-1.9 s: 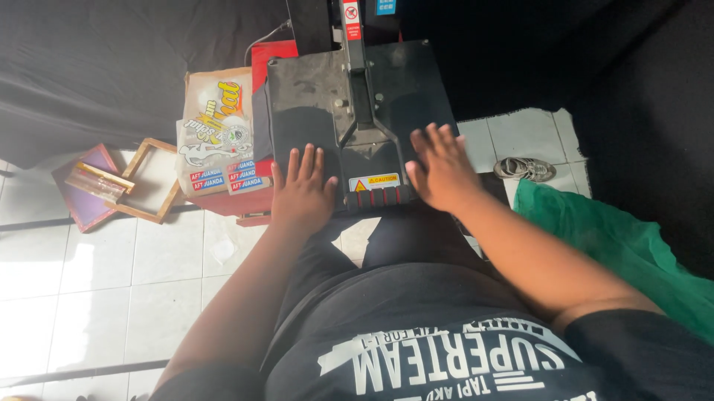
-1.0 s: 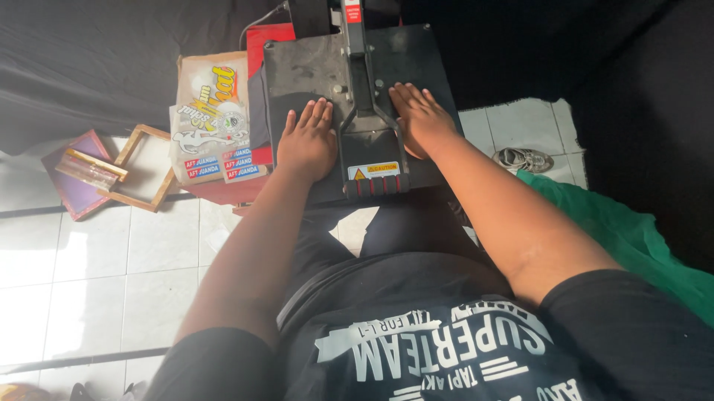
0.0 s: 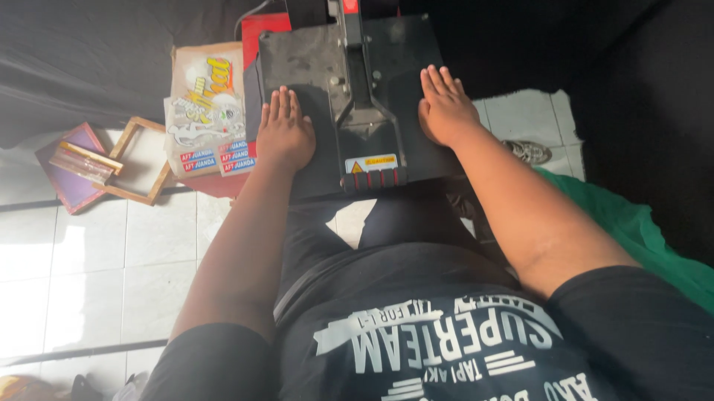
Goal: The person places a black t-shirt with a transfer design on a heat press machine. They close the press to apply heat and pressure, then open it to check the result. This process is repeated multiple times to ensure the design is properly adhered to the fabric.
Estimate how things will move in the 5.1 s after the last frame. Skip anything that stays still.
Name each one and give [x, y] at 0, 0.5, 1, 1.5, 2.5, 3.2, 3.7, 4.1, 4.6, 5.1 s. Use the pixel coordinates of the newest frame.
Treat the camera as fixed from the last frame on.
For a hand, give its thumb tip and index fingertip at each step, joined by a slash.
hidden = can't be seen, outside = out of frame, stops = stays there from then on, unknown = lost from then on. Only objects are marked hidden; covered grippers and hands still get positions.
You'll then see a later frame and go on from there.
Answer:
left hand: [306, 121]/[292, 98] [275, 124]/[258, 109] [280, 157]/[272, 163] [352, 193]/[347, 155] [343, 137]/[315, 98] [340, 140]/[307, 94] [344, 141]/[323, 110] [342, 143]/[310, 94] [344, 140]/[326, 110] [340, 141]/[311, 94]
right hand: [423, 102]/[424, 76] [439, 106]/[455, 79] [456, 128]/[460, 128] [395, 183]/[387, 150] [390, 126]/[401, 83] [397, 124]/[416, 76] [399, 130]/[395, 99] [397, 125]/[410, 76] [398, 129]/[393, 99] [398, 122]/[412, 77]

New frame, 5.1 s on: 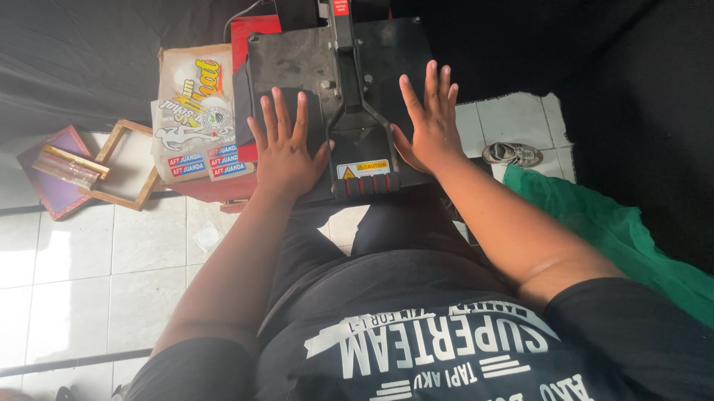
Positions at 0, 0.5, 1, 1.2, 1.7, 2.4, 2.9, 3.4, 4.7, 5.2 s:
left hand: [331, 143]/[300, 95] [332, 142]/[318, 111] [330, 144]/[300, 95] [332, 142]/[307, 98] [332, 146]/[311, 106] [333, 144]/[317, 111] [330, 143]/[302, 95] [333, 141]/[316, 112] [330, 146]/[301, 94] [331, 143]/[318, 112]
right hand: [389, 123]/[403, 77] [388, 127]/[386, 98] [389, 123]/[405, 76] [390, 126]/[396, 84] [391, 128]/[391, 90] [392, 130]/[386, 99] [389, 123]/[405, 76] [386, 128]/[385, 98] [392, 124]/[404, 74] [392, 131]/[385, 100]

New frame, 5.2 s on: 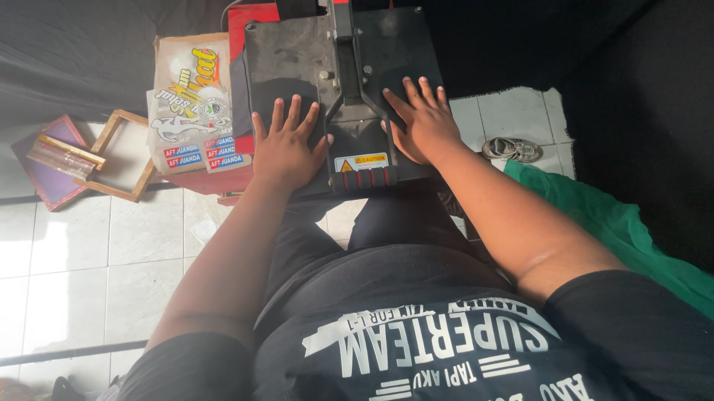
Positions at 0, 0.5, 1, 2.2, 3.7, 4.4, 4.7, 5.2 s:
left hand: [330, 136]/[316, 105] [325, 137]/[299, 86] [330, 139]/[318, 108] [262, 118]/[257, 134] [320, 130]/[295, 102] [318, 126]/[293, 98] [311, 142]/[291, 110] [267, 188]/[271, 161]
right hand: [392, 125]/[385, 93] [392, 117]/[404, 70] [390, 128]/[383, 95] [444, 96]/[452, 94] [363, 185]/[361, 172] [449, 146]/[440, 131] [458, 155]/[457, 157] [462, 156]/[457, 159]

